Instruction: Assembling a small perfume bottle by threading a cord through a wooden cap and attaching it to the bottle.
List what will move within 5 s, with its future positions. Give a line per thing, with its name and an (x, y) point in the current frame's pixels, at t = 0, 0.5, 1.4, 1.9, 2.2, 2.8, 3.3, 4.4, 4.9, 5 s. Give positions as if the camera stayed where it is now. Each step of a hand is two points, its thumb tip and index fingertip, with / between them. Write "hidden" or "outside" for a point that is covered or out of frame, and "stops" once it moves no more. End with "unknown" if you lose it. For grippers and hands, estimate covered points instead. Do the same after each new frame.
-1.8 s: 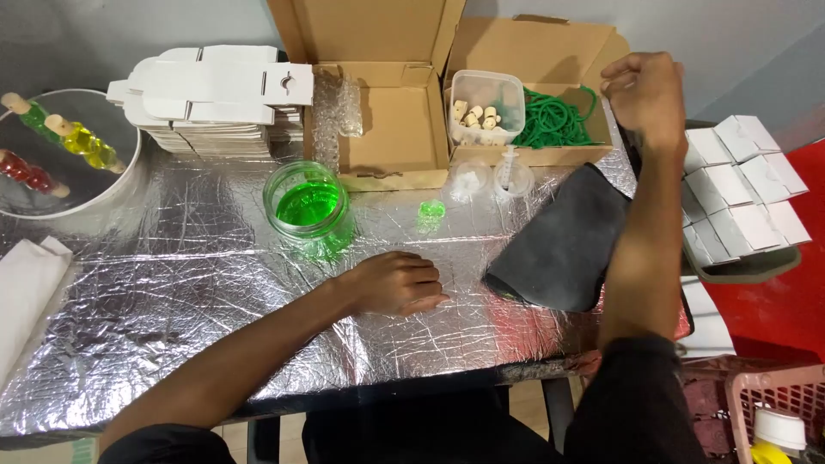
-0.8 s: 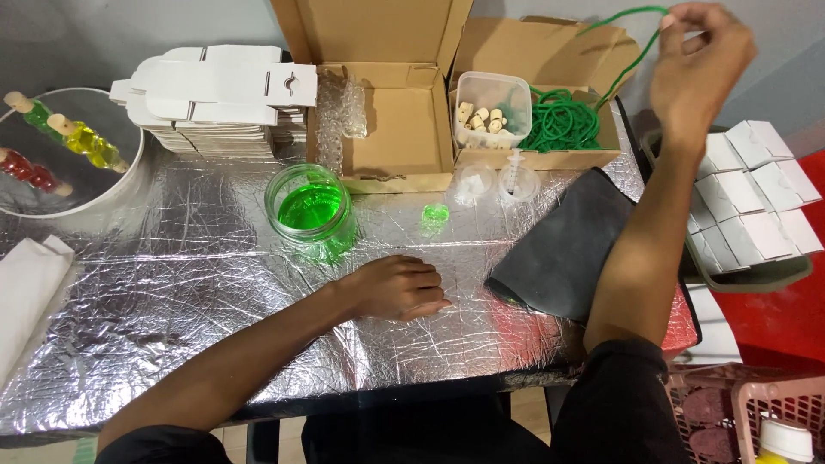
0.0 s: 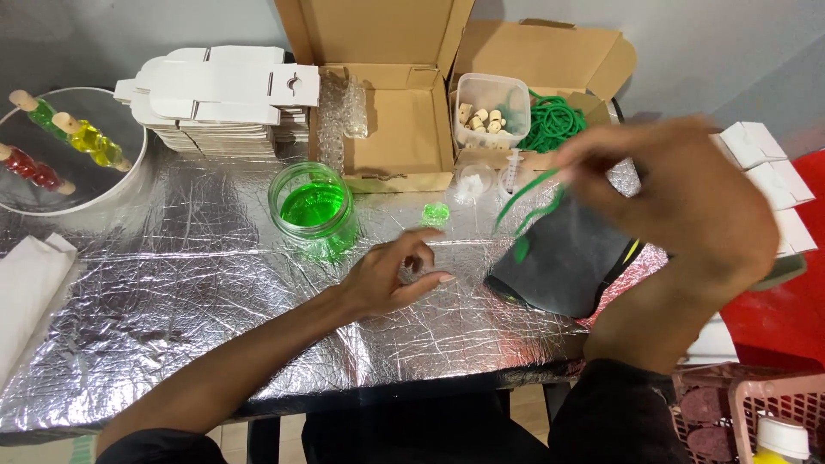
green cord: (531, 200) (465, 257) (481, 243) (474, 257) (470, 256) (471, 254) (459, 254) stops
left hand: (442, 279)/(440, 236) (444, 288)/(440, 238) (439, 272)/(449, 272) (447, 286)/(454, 281) (446, 291)/(437, 291) (443, 274)/(450, 268) (431, 247)/(441, 252) (439, 257)/(436, 247) (435, 252)/(436, 247) (434, 251)/(435, 243)
right hand: (569, 178)/(551, 169) (485, 217)/(498, 226) (515, 219)/(517, 222) (557, 116)/(534, 120) (506, 96)/(483, 103) (478, 111)/(463, 128) (465, 114)/(469, 112) (478, 123)/(466, 131) (476, 141)/(475, 117) (469, 150)/(466, 134)

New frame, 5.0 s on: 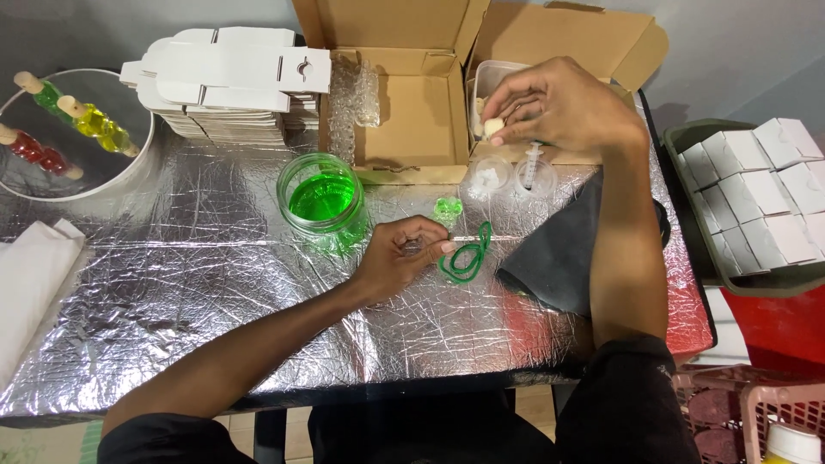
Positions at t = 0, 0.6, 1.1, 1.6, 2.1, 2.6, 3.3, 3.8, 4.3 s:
green cord: (469, 256) (459, 263) (453, 257) (450, 256) (460, 251) (460, 251) (462, 252) (464, 252) (465, 259)
wooden bottle cap: (492, 126) (432, 221) (423, 221) (421, 213) (418, 207) (424, 211) (426, 208) (428, 209) (432, 214)
left hand: (448, 249)/(449, 240) (447, 246)/(431, 199) (437, 228)/(435, 211) (434, 222)/(440, 210) (425, 212)/(439, 208) (434, 221)/(437, 218) (422, 211)/(438, 202) (422, 214)/(435, 206) (428, 222)/(435, 214)
right hand: (490, 144)/(487, 126) (440, 234)/(429, 219) (445, 228)/(440, 189) (445, 218)/(443, 216) (455, 203)/(438, 197) (443, 207)/(438, 203) (446, 208)/(438, 204) (451, 203)/(446, 197) (447, 213)/(447, 212)

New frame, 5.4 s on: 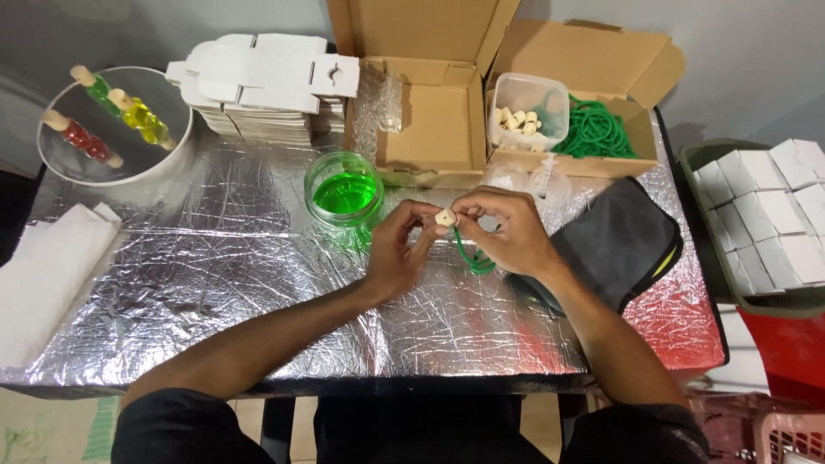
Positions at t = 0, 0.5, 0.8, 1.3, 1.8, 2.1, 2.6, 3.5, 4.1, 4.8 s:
green cord: (474, 258) (475, 261) (475, 260) (474, 258) (474, 258) (471, 261) (486, 241) (478, 241) (479, 232) (494, 222)
wooden bottle cap: (445, 218) (445, 216) (444, 215) (449, 217) (448, 219) (447, 226) (480, 229) (458, 223) (466, 229) (513, 193)
left hand: (443, 227)/(440, 212) (443, 225)/(440, 214) (440, 223)/(437, 212) (444, 226)/(445, 219) (438, 222)/(439, 217) (436, 221)/(435, 222) (418, 215)/(424, 222) (453, 231)/(444, 214) (454, 237)/(456, 227) (452, 244)/(453, 254)
right hand: (457, 218)/(450, 216) (454, 221)/(448, 218) (459, 217)/(451, 210) (454, 226)/(444, 207) (456, 229)/(445, 212) (455, 235)/(440, 219) (481, 240)/(472, 229) (462, 243)/(449, 224) (469, 245)/(456, 229) (514, 211)/(504, 193)

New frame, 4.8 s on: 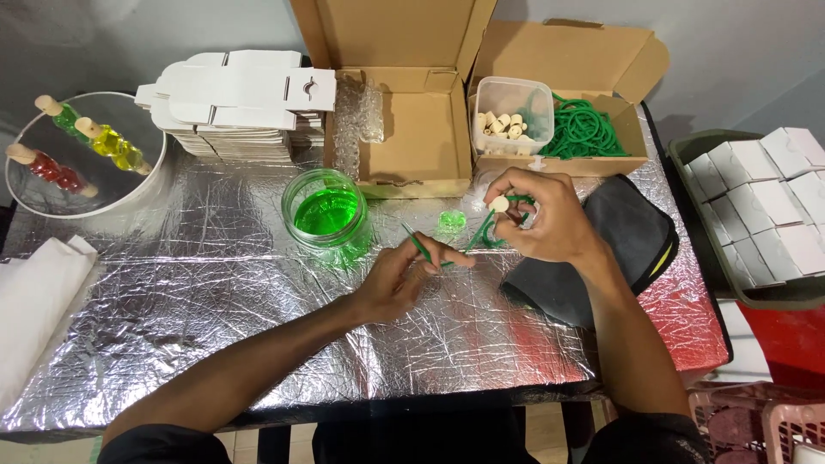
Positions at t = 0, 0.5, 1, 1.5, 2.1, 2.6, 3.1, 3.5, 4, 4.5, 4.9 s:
green cord: (481, 236) (467, 234) (447, 234) (458, 245) (475, 220) (467, 264) (459, 253) (496, 249) (450, 284) (467, 253) (474, 267)
wooden bottle cap: (499, 204) (442, 230) (462, 226) (439, 242) (447, 273) (446, 279) (447, 279) (440, 281) (430, 297) (432, 259) (428, 252)
left hand: (437, 263)/(439, 272) (434, 237)/(435, 225) (433, 245)/(436, 253) (436, 248)/(428, 241) (450, 274)/(452, 263) (444, 280)/(451, 268) (447, 285)/(451, 275) (442, 270)/(455, 265) (442, 278)/(447, 264) (453, 275)/(456, 270) (437, 264)/(443, 255)
right hand: (501, 222)/(489, 205) (443, 242)/(435, 223) (465, 245)/(453, 225) (442, 259)/(435, 231) (526, 226)/(494, 182) (462, 265)/(461, 257) (455, 241)/(454, 238) (598, 173)/(593, 161) (456, 280)/(449, 261) (482, 206)/(476, 206) (484, 236)/(497, 245)

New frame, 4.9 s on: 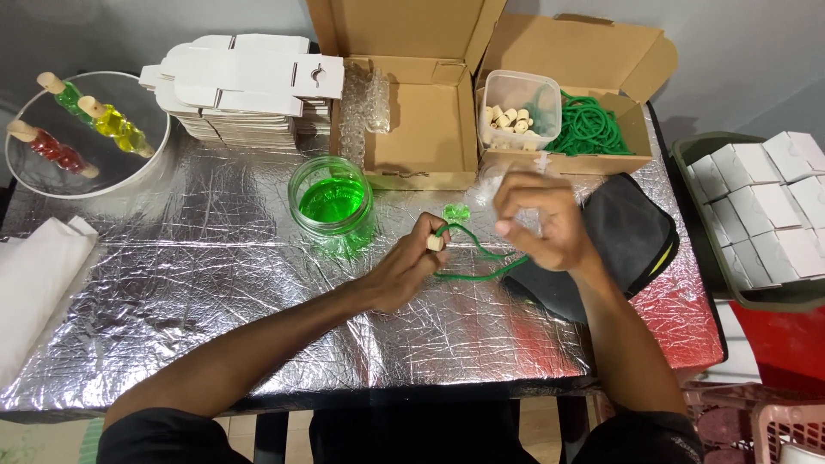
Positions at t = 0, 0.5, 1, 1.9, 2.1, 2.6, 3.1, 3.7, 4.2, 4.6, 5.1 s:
green cord: (480, 258) (464, 277) (462, 250) (477, 207) (488, 195) (494, 191) (504, 187) (509, 201) (482, 256) (456, 248) (457, 227)
wooden bottle cap: (434, 242) (442, 242) (435, 239) (435, 231) (432, 226) hidden hidden hidden hidden (435, 234) (433, 230)
left hand: (443, 254)/(449, 246) (441, 228)/(449, 251) (444, 239)/(438, 230) (431, 228)/(432, 235) (429, 224)/(430, 229) (420, 215)/(424, 217) (428, 219)/(427, 227) (445, 238)/(433, 247) (442, 233)/(434, 240) (445, 239)/(439, 231) (444, 236)/(437, 232)
right hand: (494, 226)/(506, 236) (465, 221)/(444, 223) (439, 261)/(447, 222) (521, 179)/(514, 177) (539, 164)/(536, 159) (561, 156)/(561, 153) (577, 147)/(579, 153) (626, 121)/(631, 138) (640, 151)/(611, 157) (432, 275)/(431, 200) (477, 228)/(460, 229)

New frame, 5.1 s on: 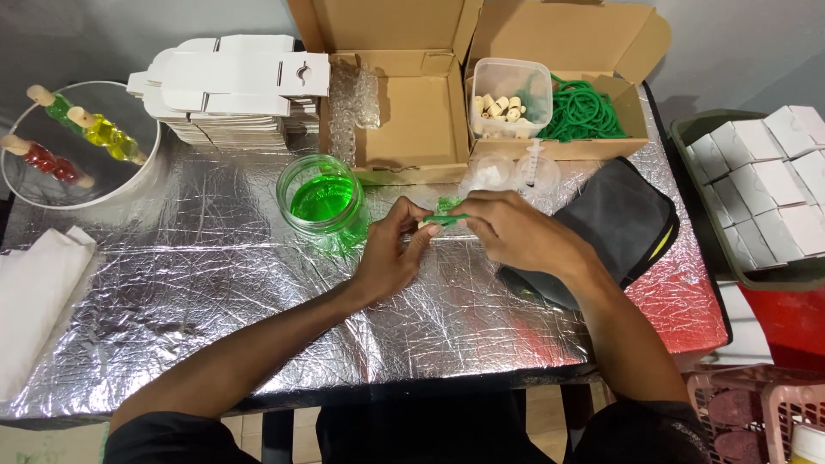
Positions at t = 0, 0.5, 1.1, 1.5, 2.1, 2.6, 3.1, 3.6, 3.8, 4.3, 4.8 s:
green cord: (447, 220) (474, 222) (496, 195) (492, 207) (451, 230) (460, 239) (460, 245) (465, 247) (465, 252) (474, 234) (486, 208)
wooden bottle cap: (424, 224) hidden hidden hidden (429, 246) (436, 246) (439, 250) hidden hidden hidden hidden
left hand: (435, 230)/(428, 226) (438, 255)/(447, 259) (432, 234)/(432, 254) (434, 232)/(429, 255) (450, 253)/(449, 255) (450, 255)/(450, 258) (448, 260)/(450, 261) (444, 257)/(444, 267) (443, 268)/(442, 273) (435, 264)/(431, 268) (418, 236)/(409, 248)
right hand: (467, 221)/(451, 222) (498, 198)/(485, 206) (556, 157)/(552, 148) (546, 176)/(550, 173) (464, 249)/(449, 231) (476, 251)/(469, 256) (483, 262)/(492, 273) (449, 283)/(439, 224) (447, 262)/(440, 222) (495, 226)/(486, 226) (554, 184)/(546, 186)

